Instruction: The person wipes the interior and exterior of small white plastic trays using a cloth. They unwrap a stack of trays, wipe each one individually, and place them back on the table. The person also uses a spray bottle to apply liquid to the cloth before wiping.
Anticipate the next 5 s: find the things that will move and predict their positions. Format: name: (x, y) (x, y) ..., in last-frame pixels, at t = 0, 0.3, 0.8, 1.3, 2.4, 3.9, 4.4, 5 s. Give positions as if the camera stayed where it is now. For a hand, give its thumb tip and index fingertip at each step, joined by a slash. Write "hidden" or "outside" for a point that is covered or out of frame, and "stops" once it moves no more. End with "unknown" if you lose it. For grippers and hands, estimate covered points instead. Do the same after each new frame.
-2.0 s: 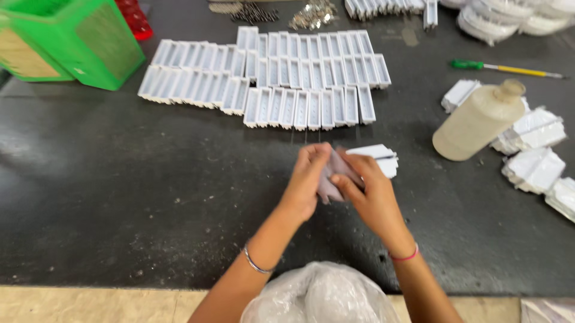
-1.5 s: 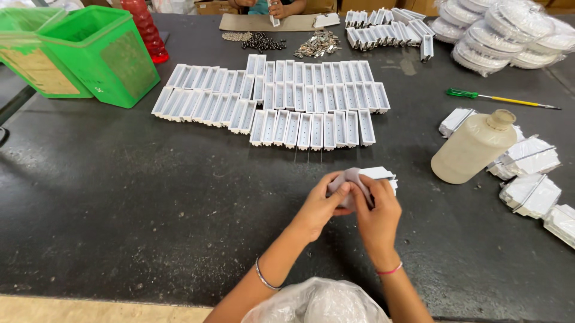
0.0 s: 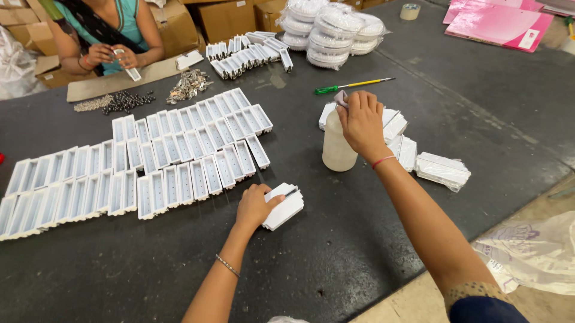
small grey cloth: (341, 99) (341, 100) (347, 111) hidden (378, 147) (220, 203) (207, 213) (187, 237)
white plastic tray: (279, 193) (278, 191) (199, 238) (176, 256) (178, 255) (176, 250) (193, 248) (178, 248)
translucent plastic bottle: (340, 139) (343, 141) (346, 149) (382, 129) (337, 141) stops
left hand: (282, 199)/(269, 196) (284, 195)/(268, 192) (188, 228)/(206, 222) (161, 237)/(184, 232) (162, 237)/(184, 226) (175, 232)/(186, 219) (193, 228)/(204, 215) (179, 227)/(189, 213)
right hand: (339, 109)/(346, 101) (343, 109)/(345, 96) (343, 111)/(353, 111) (393, 141)/(396, 158) (374, 154)/(381, 146) (221, 206)/(216, 193) (217, 220)/(207, 206) (210, 235)/(188, 230)

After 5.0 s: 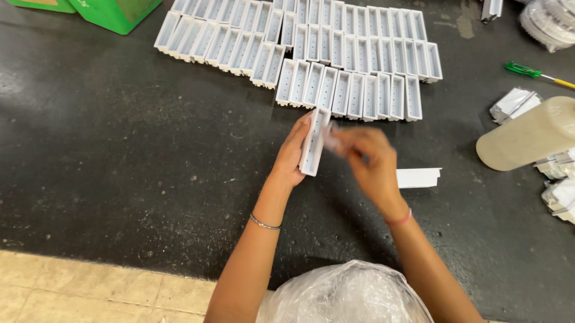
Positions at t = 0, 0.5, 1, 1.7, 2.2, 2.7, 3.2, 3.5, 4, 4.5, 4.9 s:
small grey cloth: (329, 137) (307, 150) (326, 136) (342, 132) (355, 126) (297, 191) (343, 146) (347, 143) (352, 129) (316, 164) (328, 174)
white plastic tray: (314, 142) (314, 143) (308, 138) (300, 136) (326, 157) (300, 138) (302, 139) (302, 139) (326, 152) (314, 144) (303, 138)
left hand: (307, 121)/(318, 113) (307, 125)/(316, 115) (299, 116)/(312, 109) (291, 112)/(307, 113) (324, 127)/(338, 126) (289, 113)/(302, 108) (295, 114)/(306, 126) (297, 116)/(305, 123) (321, 130)/(333, 125) (308, 124)/(324, 127) (294, 115)/(315, 119)
right hand: (348, 149)/(337, 132) (324, 165)/(307, 152) (342, 148)/(332, 134) (348, 141)/(347, 123) (357, 140)/(362, 120) (318, 195)/(300, 193) (350, 152)/(347, 138) (351, 150)/(350, 134) (357, 143)/(360, 123) (325, 174)/(317, 155) (343, 176)/(329, 165)

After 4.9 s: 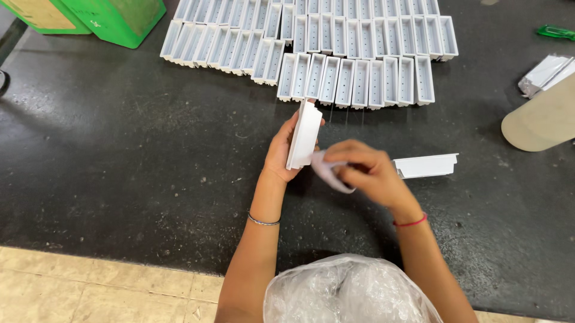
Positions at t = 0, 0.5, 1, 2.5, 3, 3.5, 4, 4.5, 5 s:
small grey cloth: (328, 170) (372, 128) (376, 127) (356, 126) (336, 142) (335, 129) (325, 201) (343, 130) (344, 131)
white plastic tray: (305, 135) (308, 136) (314, 142) (330, 145) (333, 150) stops
left hand: (293, 114)/(315, 116) (294, 115)/(319, 116) (304, 118)/(328, 121) (327, 123)/(330, 114) (319, 122)/(334, 116) (316, 121)/(334, 118) (329, 132)/(332, 118) (332, 131)/(336, 120) (330, 130)/(336, 121)
right hand: (343, 172)/(328, 162) (384, 130)/(374, 115) (390, 126)/(380, 115) (361, 134)/(361, 117) (342, 159)/(332, 143) (343, 145)/(332, 130) (342, 218)/(323, 204) (344, 146)/(338, 132) (347, 146)/(340, 132)

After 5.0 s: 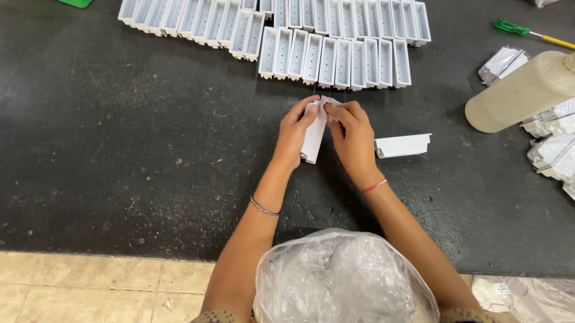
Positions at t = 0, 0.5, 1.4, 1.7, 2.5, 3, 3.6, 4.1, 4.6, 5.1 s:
small grey cloth: (331, 108) (314, 175) (350, 110) (345, 143) (334, 122) (344, 114) (317, 79) (284, 157) (296, 190) (306, 177)
white plastic tray: (314, 132) (309, 125) (331, 119) (323, 105) (294, 107) (292, 104) (299, 121) (301, 117) (290, 118) (290, 112)
left hand: (315, 108)/(320, 99) (303, 104)/(311, 98) (332, 125)/(338, 109) (327, 112)/(320, 94) (273, 96)/(284, 96) (273, 91)/(286, 87) (292, 88)/(309, 88) (292, 86)/(307, 85) (281, 86)/(300, 84) (272, 87)/(284, 81)
right hand: (333, 122)/(327, 108) (325, 190)/(313, 177) (348, 125)/(350, 105) (347, 153)/(347, 138) (337, 137)/(334, 119) (350, 125)/(344, 109) (326, 95)/(319, 78) (307, 170)/(285, 163) (322, 203)/(296, 197) (318, 182)/(311, 166)

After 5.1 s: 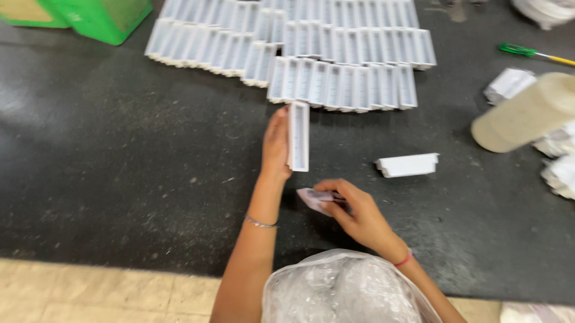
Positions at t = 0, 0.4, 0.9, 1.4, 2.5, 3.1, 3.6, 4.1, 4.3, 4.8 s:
small grey cloth: (314, 199) (339, 185) (434, 129) (416, 111) (381, 148) (361, 148) (360, 150) (340, 157) (346, 154) (369, 138)
white plastic tray: (299, 136) (327, 146) (434, 97) (413, 88) stops
white plastic tray: (408, 165) (408, 165) (408, 165) (408, 165) (350, 162) (326, 151) (332, 143) (314, 138) (310, 136) (340, 154)
left hand: (283, 113)/(295, 107) (306, 123)/(309, 114) (301, 120)/(300, 112) (285, 117)/(292, 112) (320, 162)/(317, 139) (313, 151)/(298, 139) (320, 137)/(310, 122) (299, 122)/(307, 119) (291, 117)/(315, 116) (332, 133)/(341, 127)
right hand: (326, 203)/(318, 188) (342, 184)/(340, 168) (433, 132)/(437, 119) (414, 114)/(416, 100) (384, 149)/(384, 141) (365, 150)/(365, 143) (362, 151)/(363, 143) (347, 157)/(342, 149) (354, 154)/(348, 147) (370, 147)/(374, 130)

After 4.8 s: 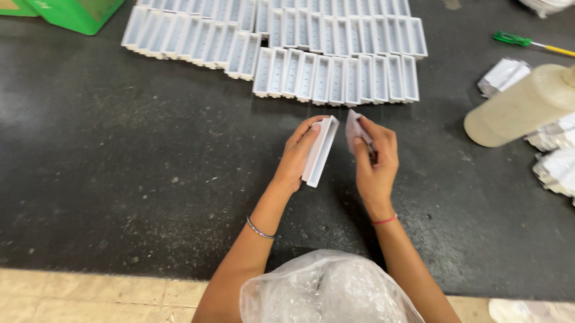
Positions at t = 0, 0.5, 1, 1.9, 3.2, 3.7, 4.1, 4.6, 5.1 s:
small grey cloth: (357, 132) (338, 129) (328, 141) (320, 121) (308, 160) (337, 122) (325, 115) (332, 119) (311, 120)
white plastic tray: (321, 151) (325, 159) (323, 155) (309, 137) (306, 127) (307, 132) (312, 141) (312, 137) (316, 143)
left hand: (317, 126)/(328, 120) (325, 136)/(331, 127) (320, 132)/(330, 120) (299, 113)/(311, 103) (291, 108)/(300, 97) (294, 108)/(306, 99) (305, 115)/(316, 109) (294, 112)/(315, 109) (287, 113)/(317, 106)
right hand: (357, 141)/(361, 122) (340, 150)/(334, 135) (332, 157)/(325, 139) (329, 136)/(315, 120) (323, 177)/(305, 168) (353, 142)/(336, 126) (338, 132)/(322, 119) (344, 126)/(332, 109) (319, 146)/(307, 125)

